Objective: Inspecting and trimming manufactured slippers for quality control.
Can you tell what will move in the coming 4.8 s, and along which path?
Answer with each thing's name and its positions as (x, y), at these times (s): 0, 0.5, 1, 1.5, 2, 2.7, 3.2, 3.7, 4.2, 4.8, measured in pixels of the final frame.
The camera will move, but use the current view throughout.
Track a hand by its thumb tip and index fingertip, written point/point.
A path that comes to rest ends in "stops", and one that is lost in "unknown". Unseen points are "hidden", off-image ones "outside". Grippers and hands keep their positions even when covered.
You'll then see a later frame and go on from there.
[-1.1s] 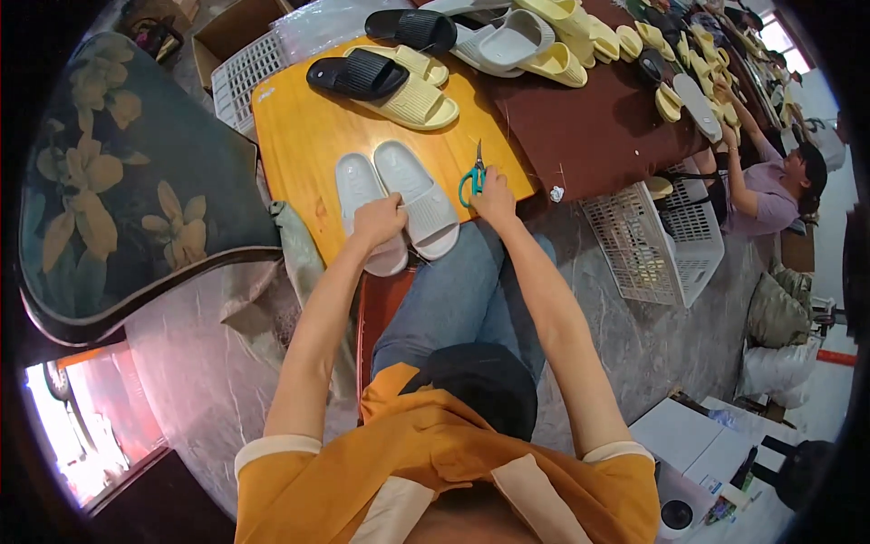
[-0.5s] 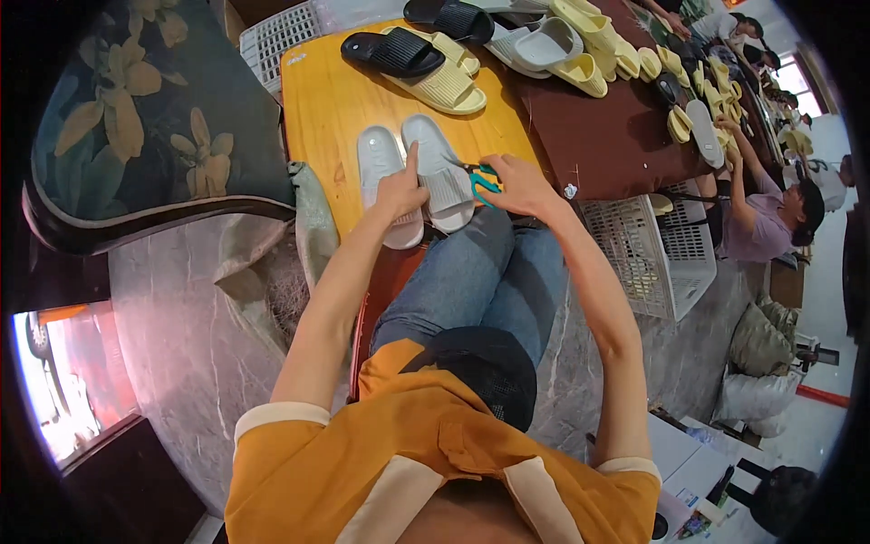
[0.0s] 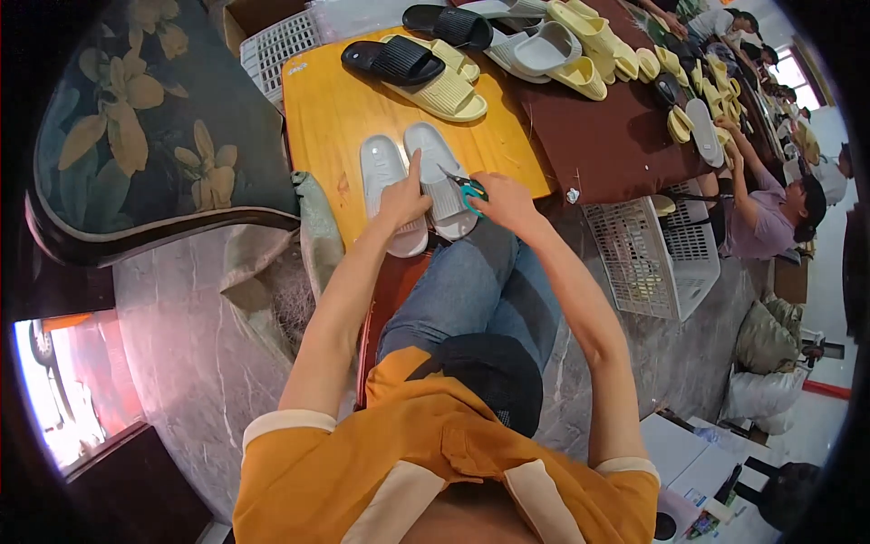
teal-handled scissors: (466, 186) (466, 190) (509, 169) stops
light grey slide slipper: (391, 193) (390, 194) (390, 193) (390, 194) (446, 231) (462, 254) (464, 254) (464, 254) (465, 254) (473, 262)
light grey slide slipper: (440, 181) (438, 180) (442, 179) (434, 179) (506, 243) (519, 275) stops
left hand: (426, 200)/(414, 149) (423, 200)/(411, 147) (423, 200)/(419, 161) (422, 198)/(423, 186) (481, 235)/(479, 231) (506, 270)/(502, 266) (506, 272)/(499, 270) (506, 274)/(499, 272) (507, 275)/(500, 271) (470, 230)/(476, 225)
right hand: (469, 203)/(476, 183) (471, 206)/(479, 184) (505, 179)/(513, 174) (457, 199)/(442, 164) (529, 233)/(527, 227) (485, 206)/(488, 204) (495, 198)/(494, 198) (581, 185)/(584, 190) (556, 249)/(557, 240) (489, 310)/(502, 257)

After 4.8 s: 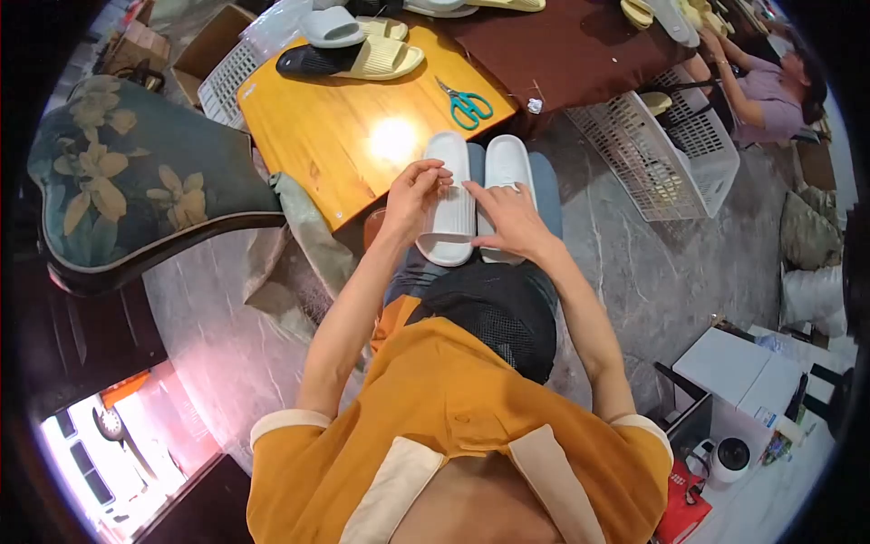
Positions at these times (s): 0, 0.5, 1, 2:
light grey slide slipper: (446, 199) (444, 199) (440, 192) (473, 186)
light grey slide slipper: (507, 196) (506, 198) (525, 199) (523, 218)
left hand: (430, 168)/(437, 162) (301, 290)/(298, 270) (411, 225)/(395, 198) (420, 126)/(427, 124)
right hand: (478, 242)/(472, 184) (493, 247)/(492, 188) (557, 226)/(564, 205) (565, 215)/(551, 208)

